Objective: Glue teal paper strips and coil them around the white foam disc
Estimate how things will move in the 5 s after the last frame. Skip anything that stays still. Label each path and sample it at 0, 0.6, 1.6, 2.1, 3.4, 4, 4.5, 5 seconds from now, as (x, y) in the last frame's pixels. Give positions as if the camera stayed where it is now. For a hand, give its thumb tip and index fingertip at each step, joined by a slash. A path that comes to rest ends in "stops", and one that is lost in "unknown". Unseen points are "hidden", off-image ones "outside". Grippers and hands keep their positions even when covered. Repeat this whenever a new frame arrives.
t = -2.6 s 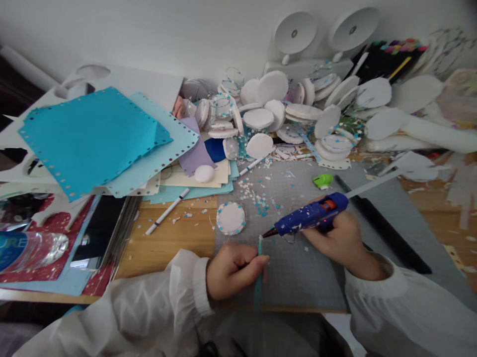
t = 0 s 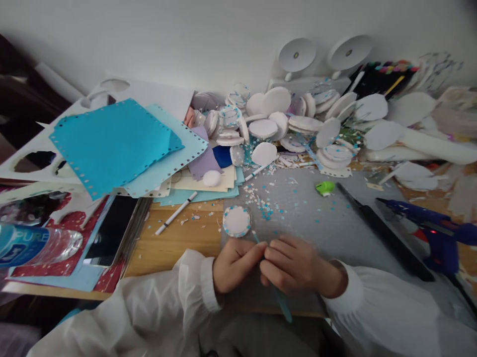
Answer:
teal tweezers: (273, 280) (304, 250) (312, 256) (310, 256) (306, 253) (305, 253) (305, 254) (322, 225)
white foam disc with teal dotted rim: (236, 220) (238, 220) (246, 231) (245, 231) (247, 233) (247, 233) (245, 231) (241, 225)
tiny white paper dot: (253, 233) (263, 224) (261, 238) (261, 237) hidden hidden hidden hidden
left hand: (270, 240)/(255, 276) (242, 247)/(248, 199) (252, 252)/(250, 208) (253, 252)/(248, 208) (257, 255)/(248, 211) (256, 255)/(247, 212) (254, 250)/(248, 209) (250, 241)/(243, 204)
right hand: (263, 264)/(265, 270) (283, 237)/(293, 240) (291, 242)/(303, 249) (288, 242)/(300, 250) (287, 241)/(297, 248) (286, 242)/(296, 247) (285, 241)/(294, 248) (302, 214)/(315, 218)

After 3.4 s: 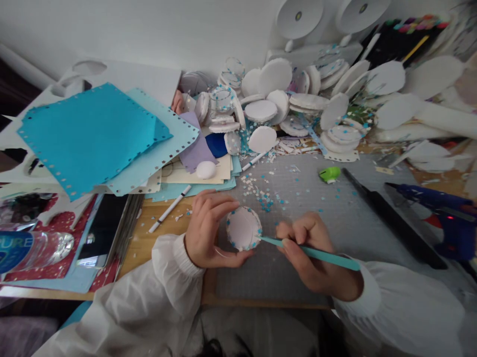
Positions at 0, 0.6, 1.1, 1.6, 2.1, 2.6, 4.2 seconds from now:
teal tweezers: (309, 252) (308, 251) (308, 252) (327, 219) (320, 190) (297, 195) (290, 196)
white foam disc with teal dotted rim: (244, 228) (244, 228) (242, 226) (238, 220) (238, 219) (239, 221) (252, 239)
left hand: (254, 253)/(243, 207) (254, 253)/(242, 208) (252, 247)/(243, 205) (247, 238)/(238, 199) (245, 238)/(237, 199) (247, 241)/(240, 201) (127, 219)/(96, 213)
right hand: (287, 237)/(299, 246) (286, 239)/(298, 245) (286, 239)/(295, 247) (304, 207)/(318, 211) (298, 191)/(299, 190) (283, 196)/(283, 198) (275, 199)/(276, 198)

